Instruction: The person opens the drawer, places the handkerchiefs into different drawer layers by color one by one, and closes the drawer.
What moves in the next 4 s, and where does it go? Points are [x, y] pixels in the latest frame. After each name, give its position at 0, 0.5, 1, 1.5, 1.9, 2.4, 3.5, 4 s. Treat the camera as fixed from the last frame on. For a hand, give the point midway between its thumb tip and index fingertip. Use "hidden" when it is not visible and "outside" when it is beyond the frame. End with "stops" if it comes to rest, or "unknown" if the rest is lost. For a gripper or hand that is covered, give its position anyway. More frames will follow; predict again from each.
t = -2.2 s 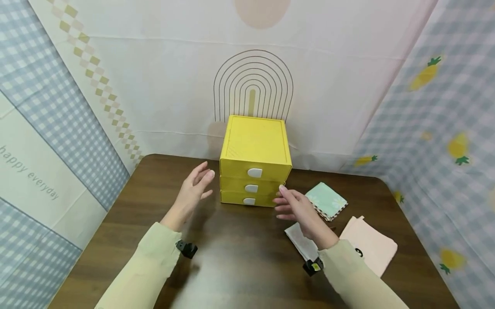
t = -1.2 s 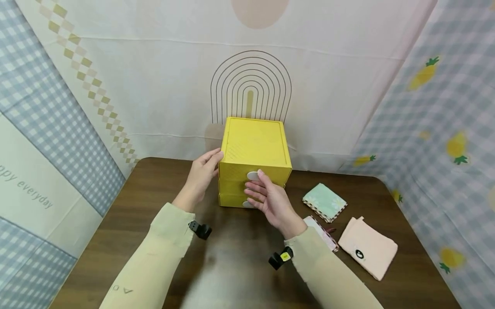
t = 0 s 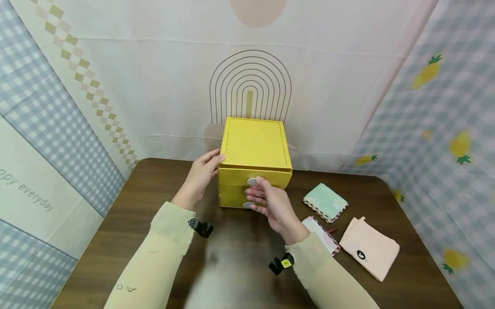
yellow drawer with white handle: [253, 179] [253, 179] [253, 185] [254, 193] [254, 199] [255, 207] [255, 215] [255, 215]
right hand: [255, 181] [256, 182] [256, 189] [257, 199] [257, 205] [257, 215] [270, 228] [306, 223]

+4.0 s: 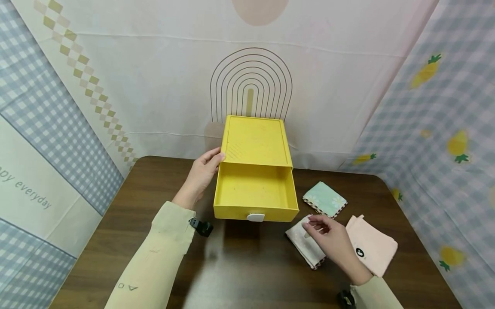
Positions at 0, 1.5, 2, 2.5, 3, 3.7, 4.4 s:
white patterned handkerchief: [308, 241] [308, 242] [307, 242] [307, 241] [308, 243] [324, 226] [336, 178]
right hand: [306, 222] [315, 230] [314, 232] [314, 231] [315, 229] [336, 218] [349, 169]

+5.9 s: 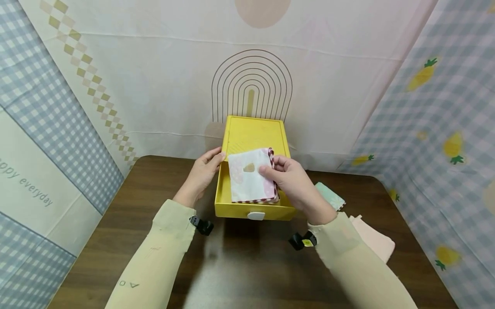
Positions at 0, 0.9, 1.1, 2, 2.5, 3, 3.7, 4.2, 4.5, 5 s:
white patterned handkerchief: [252, 176] [248, 185] [249, 186] [253, 188] stops
right hand: [262, 168] [259, 176] [261, 174] [272, 186] [268, 178] [267, 197] [256, 222] [255, 223] [254, 223] [253, 220]

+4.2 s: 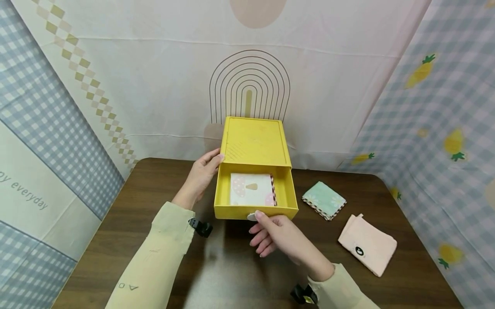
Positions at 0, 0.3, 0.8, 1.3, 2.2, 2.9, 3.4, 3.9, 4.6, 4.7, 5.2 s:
yellow drawer with white handle: [255, 212] [255, 212] [255, 211] [254, 205] [253, 187] [254, 174] stops
right hand: [254, 224] [253, 223] [253, 220] [251, 214] [252, 195] [252, 181] [252, 179] [254, 181] [252, 192] stops

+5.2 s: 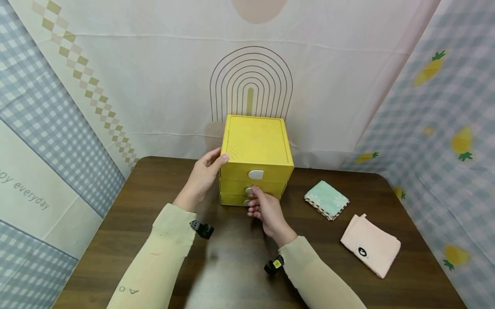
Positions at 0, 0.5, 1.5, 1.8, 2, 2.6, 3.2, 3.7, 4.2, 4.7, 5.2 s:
yellow drawer with white handle: [251, 188] [251, 192] [252, 208] [252, 214] [252, 217] [253, 224] [253, 228] stops
right hand: [252, 191] [252, 195] [253, 212] [253, 219] [253, 221] [253, 229] [252, 233] [253, 234] [257, 242] [294, 241] [315, 210]

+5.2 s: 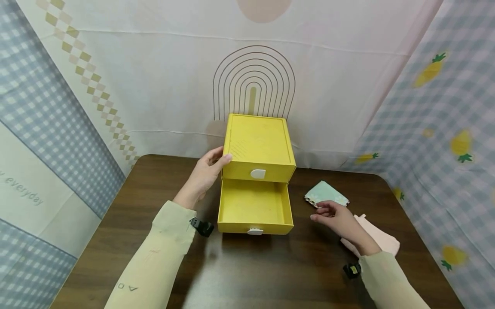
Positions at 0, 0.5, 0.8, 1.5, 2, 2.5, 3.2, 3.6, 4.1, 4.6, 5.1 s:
mint green handkerchief: [326, 196] [322, 200] [323, 199] [319, 205] [317, 210] [316, 211] [316, 214] [317, 214] [324, 200] [324, 190] [296, 189]
right hand: [316, 209] [329, 189] [333, 188] [326, 198] [327, 201] [325, 204] [323, 210] [329, 209] [331, 198] [332, 182] [304, 181]

